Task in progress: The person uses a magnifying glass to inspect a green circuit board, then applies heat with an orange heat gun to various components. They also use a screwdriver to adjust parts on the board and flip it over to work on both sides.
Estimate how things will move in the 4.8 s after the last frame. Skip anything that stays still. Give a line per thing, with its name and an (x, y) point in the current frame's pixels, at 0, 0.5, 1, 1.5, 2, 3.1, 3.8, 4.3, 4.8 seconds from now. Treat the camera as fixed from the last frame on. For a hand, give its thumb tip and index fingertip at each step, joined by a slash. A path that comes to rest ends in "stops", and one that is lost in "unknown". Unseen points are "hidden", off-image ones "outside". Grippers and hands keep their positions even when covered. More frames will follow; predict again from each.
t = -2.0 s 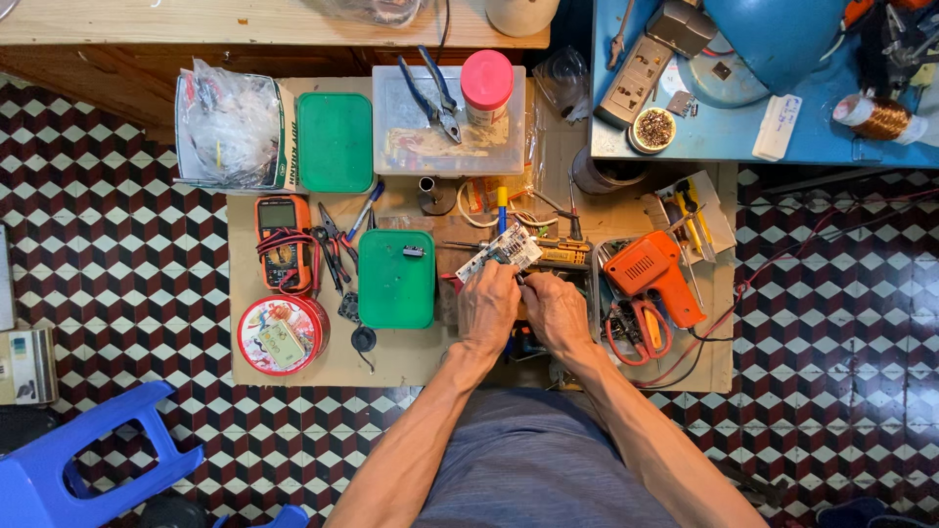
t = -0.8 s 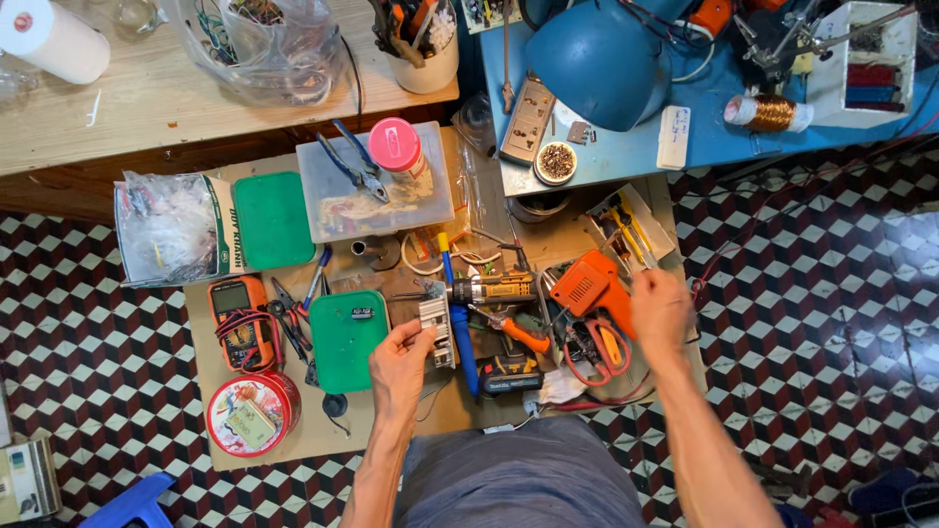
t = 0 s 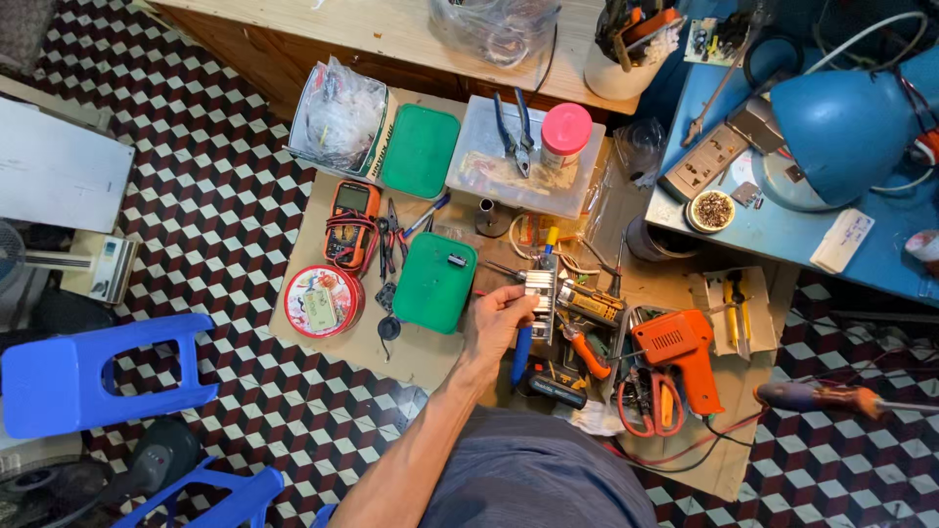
green and white circuit board with heat sink: (541, 298) (520, 274) (524, 278) (520, 273) (509, 282) (435, 298) stops
screwdriver with black and orange handle: (869, 402) (557, 347) (558, 351) (558, 350) (556, 341) (470, 331) (465, 330) (459, 329) (469, 327)
left hand: (534, 301)/(535, 295) (507, 289)/(505, 281) (515, 293)/(511, 284) (511, 295)/(508, 286) (507, 308)/(504, 300) (447, 316)/(444, 307) stops
right hand: (852, 380)/(827, 374) (565, 359)/(563, 327) (568, 364)/(564, 327) (568, 367)/(564, 334) (561, 345)/(575, 348) (475, 333)/(481, 335) (468, 332)/(476, 329) (463, 329)/(469, 325) (466, 318)/(473, 324)

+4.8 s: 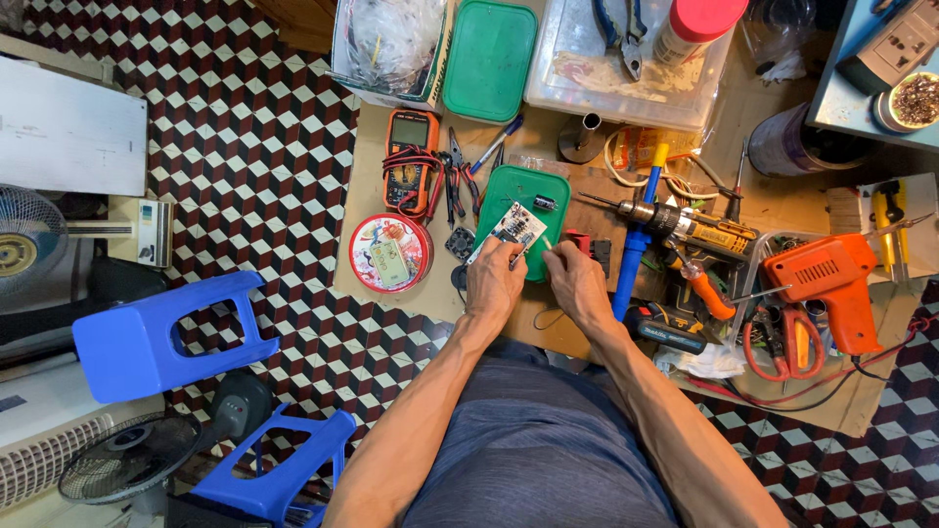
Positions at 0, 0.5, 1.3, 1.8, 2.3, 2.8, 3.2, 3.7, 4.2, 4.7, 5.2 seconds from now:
screwdriver with black and orange handle: (559, 265) (559, 307) (565, 299) (564, 301) (565, 299) (569, 304) (568, 304) (566, 306) (566, 304) (569, 301) (585, 296)
right hand: (546, 256)/(554, 261) (538, 252)/(537, 265) (533, 254)/(537, 258) (533, 257)/(535, 262) (531, 259)/(540, 259) (536, 257)/(534, 262) (535, 261)/(534, 264) (535, 260)/(539, 264) (541, 262)/(541, 256) (547, 248)/(542, 247) (546, 248)/(537, 248)

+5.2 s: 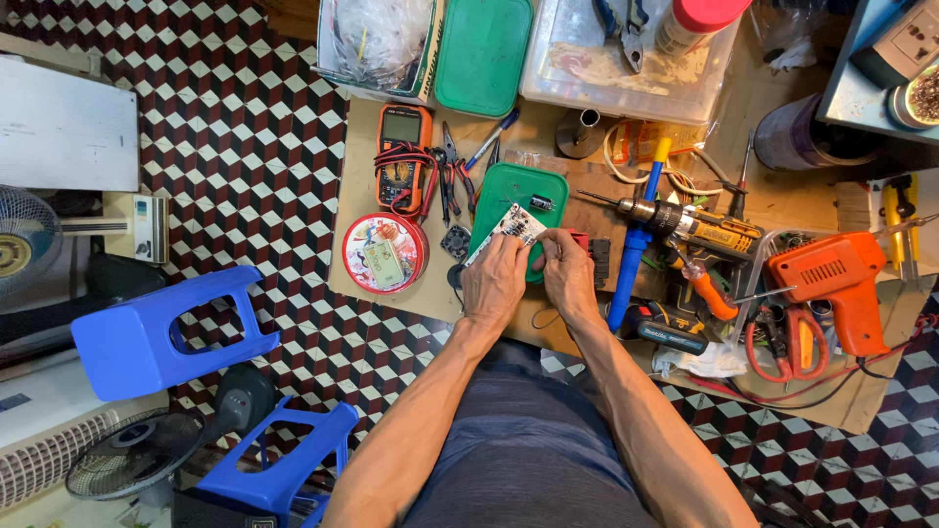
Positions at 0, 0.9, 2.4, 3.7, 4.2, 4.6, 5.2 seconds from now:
green and white circuit board with heat sink: (511, 235) (532, 233) outside outside outside outside outside
screwdriver with black and orange handle: (588, 289) (626, 277) outside outside outside outside outside
left hand: (528, 251)/(518, 250) (520, 227)/(514, 228) (923, 224)/outside outside outside outside (888, 241)/(928, 152)
right hand: (547, 240)/(538, 240) (598, 256)/(585, 253) outside outside outside/(914, 207) outside/(910, 192) (938, 228)/outside

